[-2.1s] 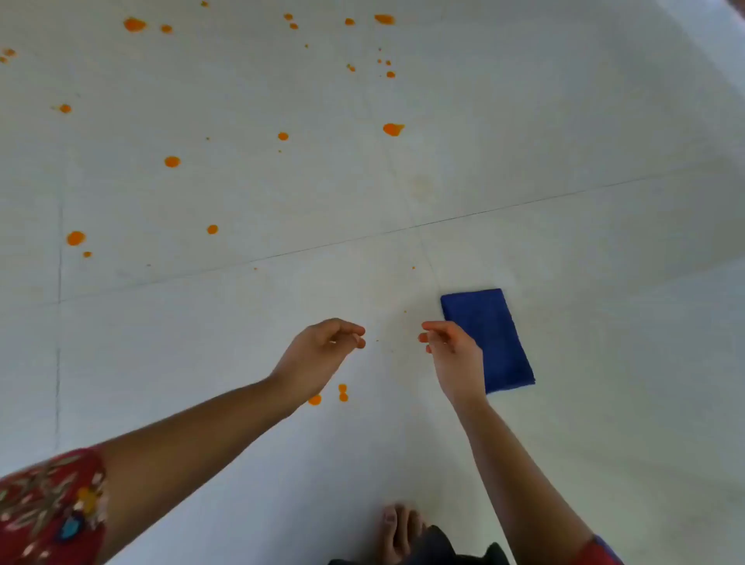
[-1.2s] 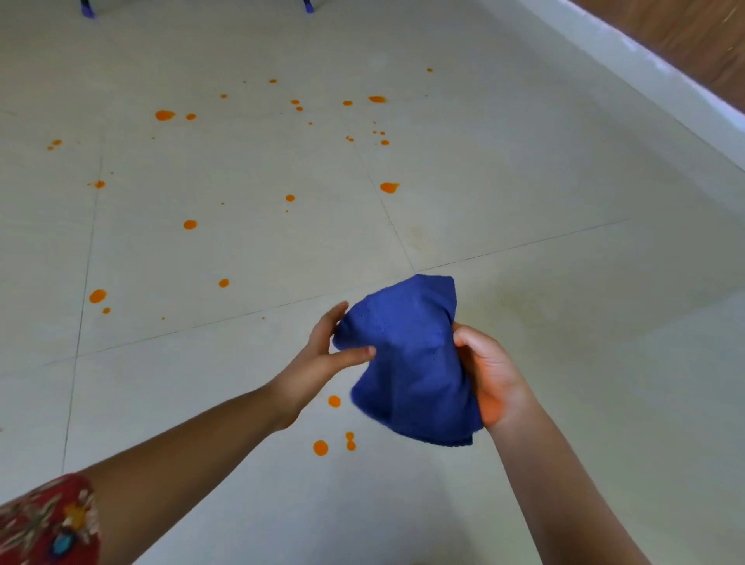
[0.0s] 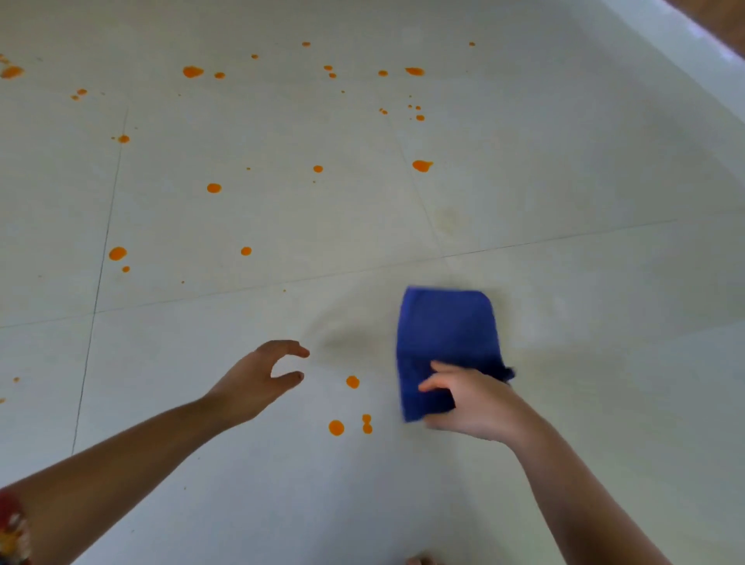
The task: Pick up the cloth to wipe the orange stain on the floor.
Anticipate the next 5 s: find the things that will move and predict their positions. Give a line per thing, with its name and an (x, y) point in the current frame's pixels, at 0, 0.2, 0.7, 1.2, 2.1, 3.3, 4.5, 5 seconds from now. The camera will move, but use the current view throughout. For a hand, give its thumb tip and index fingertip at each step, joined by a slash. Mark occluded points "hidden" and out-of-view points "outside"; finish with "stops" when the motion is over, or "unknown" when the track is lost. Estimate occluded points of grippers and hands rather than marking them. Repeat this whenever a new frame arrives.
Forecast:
blue cloth: (449, 350) (446, 358) (443, 324) (424, 362) (453, 419) (377, 460) (362, 439) (330, 393)
left hand: (300, 372)/(310, 353) (297, 372)/(299, 343) (310, 392)/(301, 351) (309, 393)/(300, 353) (309, 395)/(300, 356) (253, 427)/(260, 387) (268, 422)/(262, 389) (231, 409)/(204, 366)
right hand: (426, 401)/(417, 376) (412, 341)/(421, 313) (423, 315)/(428, 298) (399, 361)/(396, 334) (425, 418)/(421, 387) (359, 480)/(333, 452) (344, 455)/(320, 428) (310, 407)/(290, 386)

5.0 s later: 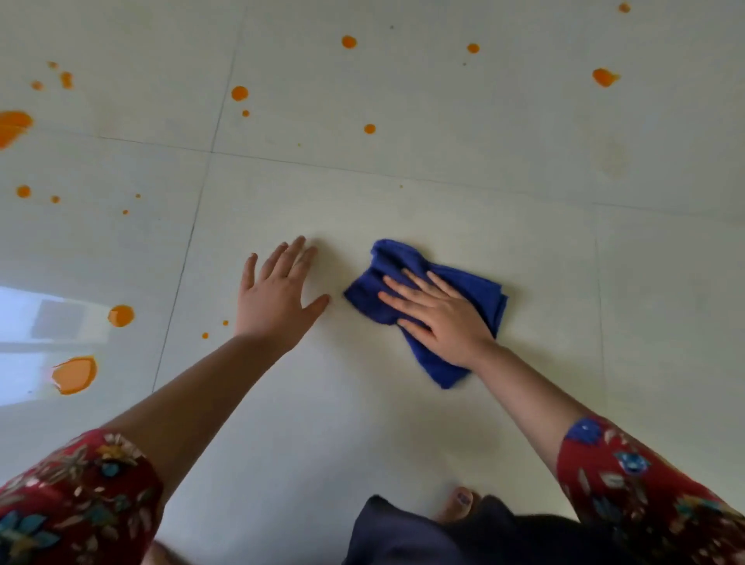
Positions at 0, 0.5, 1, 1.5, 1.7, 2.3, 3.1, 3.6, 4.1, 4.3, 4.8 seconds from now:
blue cloth: (431, 309) (439, 250) (393, 236) (321, 245) (319, 341) (282, 318) (243, 337) (177, 404) (129, 407) (83, 338) (61, 313)
left hand: (325, 290)/(308, 240) (309, 284)/(251, 228) (228, 330)/(223, 257) (200, 398)/(178, 329) (199, 401)/(181, 337) (158, 411)/(144, 366) (32, 436)/(23, 403) outside outside outside outside
right hand: (399, 315)/(383, 289) (407, 250)/(398, 225) (357, 238)/(354, 209) (284, 257)/(275, 221) (299, 366)/(270, 342) (259, 339)/(235, 318) (215, 356)/(183, 335) (152, 442)/(110, 430) (99, 440)/(57, 421) (43, 362)/(19, 337) (13, 334)/outside

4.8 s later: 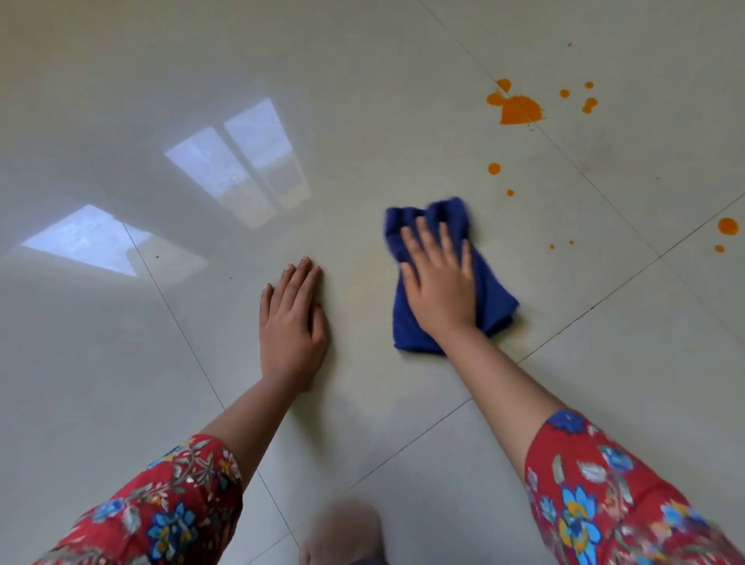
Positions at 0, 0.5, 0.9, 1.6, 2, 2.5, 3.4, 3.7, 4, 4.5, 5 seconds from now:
blue cloth: (442, 277) (448, 278) (447, 243) (385, 183) (400, 240) (458, 241) (562, 314) (573, 340) (552, 291) (535, 255) (559, 227)
left hand: (310, 307)/(313, 266) (313, 290)/(314, 257) (332, 209)/(319, 179) (331, 210)/(321, 181) (332, 209)/(321, 184) (331, 209)/(321, 180) (409, 224)/(409, 187) (444, 225)/(436, 187) (445, 224)/(437, 185) (446, 225)/(436, 187) (440, 220)/(429, 181)
right hand: (408, 266)/(412, 233) (416, 261)/(425, 230) (414, 227)/(422, 197) (353, 175)/(347, 156) (367, 232)/(364, 202) (424, 229)/(426, 201) (523, 299)/(519, 265) (531, 335)/(516, 300) (512, 285)/(500, 252) (501, 250)/(487, 222) (518, 221)/(510, 194)

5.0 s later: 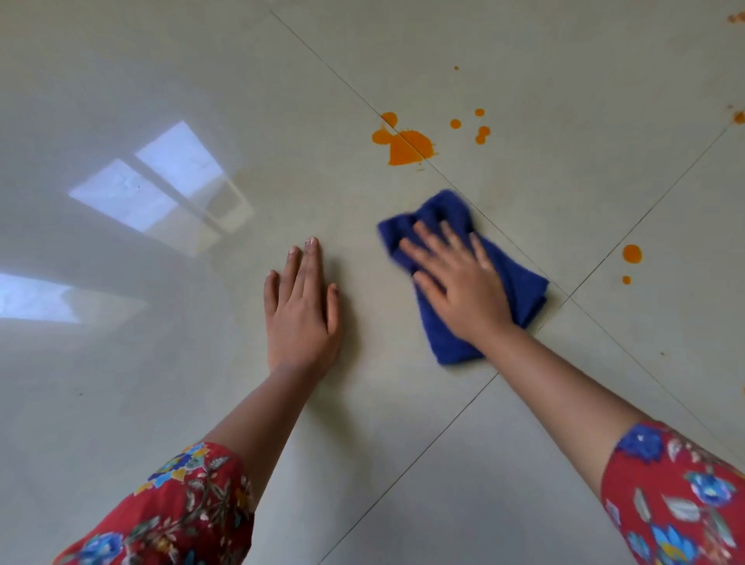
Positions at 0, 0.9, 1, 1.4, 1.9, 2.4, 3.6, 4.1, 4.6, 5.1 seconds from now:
blue cloth: (461, 277) (529, 306) (549, 254) (554, 286) (527, 426) (495, 400) (594, 163) (497, 184) (533, 139) (521, 96)
left hand: (328, 288)/(311, 243) (340, 294)/(336, 256) (343, 293)/(337, 255) (343, 294)/(336, 256) (337, 309)/(347, 279) (358, 309)/(373, 281) (427, 134)/(440, 122) (352, 145)/(348, 111) (356, 142)/(345, 107) (357, 141)/(341, 107)
right hand: (418, 275)/(407, 243) (485, 293)/(479, 259) (513, 231)/(519, 200) (516, 263)/(523, 230) (488, 405)/(483, 366) (479, 331)/(457, 323) (608, 96)/(566, 89) (471, 153)/(490, 129) (499, 125)/(503, 102) (487, 79)/(486, 60)

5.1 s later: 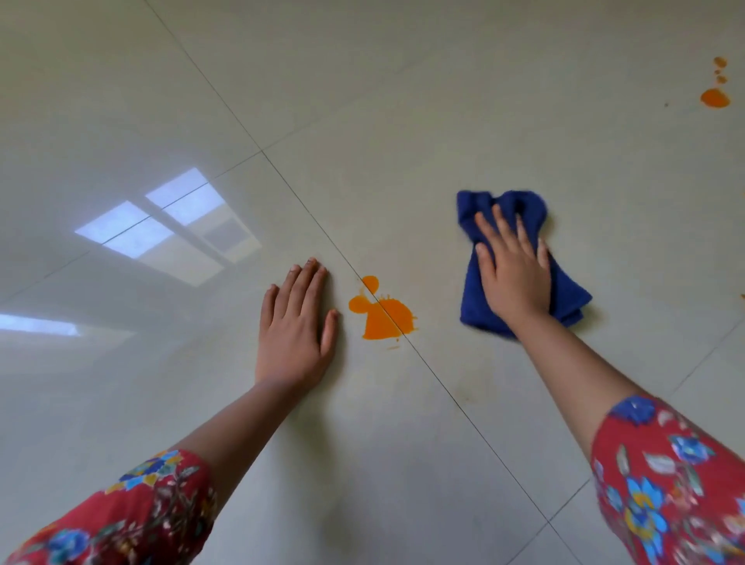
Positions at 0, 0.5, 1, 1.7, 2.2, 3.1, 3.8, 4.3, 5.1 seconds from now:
blue cloth: (514, 266) (442, 298) (494, 307) (435, 450) (488, 433) (486, 452) (398, 388) (469, 298) (579, 290)
left hand: (331, 310)/(320, 268) (309, 301)/(300, 262) (307, 301)/(304, 265) (337, 316)/(342, 285) (337, 317)/(342, 285) (323, 318)/(335, 289) (241, 334)/(247, 297) (337, 270)/(344, 235) (409, 274)/(411, 237)
right hand: (479, 246)/(481, 218) (403, 301)/(382, 276) (452, 304)/(435, 270) (399, 462)/(366, 434) (448, 435)/(427, 391) (443, 453)/(432, 404) (352, 385)/(346, 343) (436, 279)/(451, 245) (545, 272)/(554, 240)

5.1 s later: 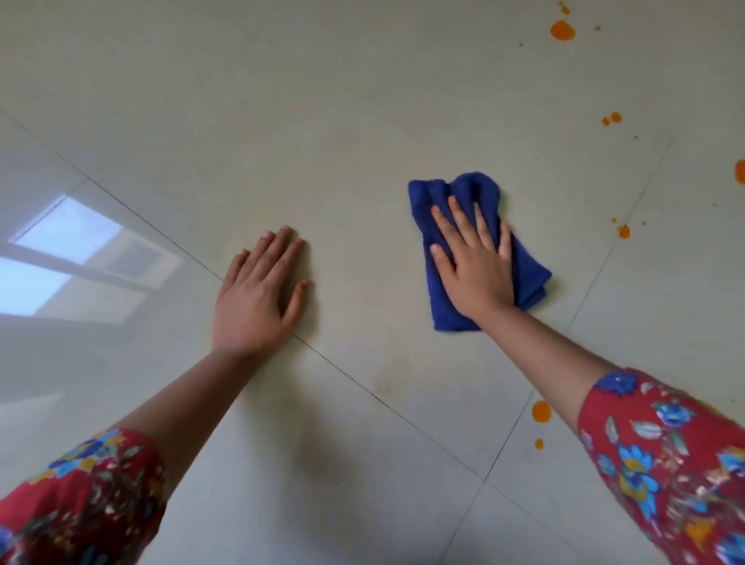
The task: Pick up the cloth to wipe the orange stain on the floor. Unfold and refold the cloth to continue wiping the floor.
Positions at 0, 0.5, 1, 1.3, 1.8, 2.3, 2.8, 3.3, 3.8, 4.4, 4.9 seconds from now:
blue cloth: (473, 253) (449, 348) (511, 552) (525, 552) (562, 539) (536, 489) (420, 430) (419, 483) (479, 539) (498, 555) (422, 484)
left hand: (300, 281)/(294, 240) (301, 291)/(309, 263) (421, 447)/(432, 415) (431, 437)/(448, 427) (493, 453)/(518, 469) (474, 445)/(496, 433) (335, 406)/(334, 394) (417, 478)/(407, 469) outside/(473, 499) (399, 508)/(389, 489) (372, 415)/(368, 413)
right hand: (438, 244)/(441, 208) (414, 349)/(409, 305) (469, 556)/(451, 508) (550, 513)/(512, 503) (638, 457)/(586, 439) (513, 561)/(568, 489) (508, 449)/(477, 435) (473, 480)/(456, 458) (514, 494)/(481, 494) (607, 507)/(605, 483) (534, 424)/(514, 429)

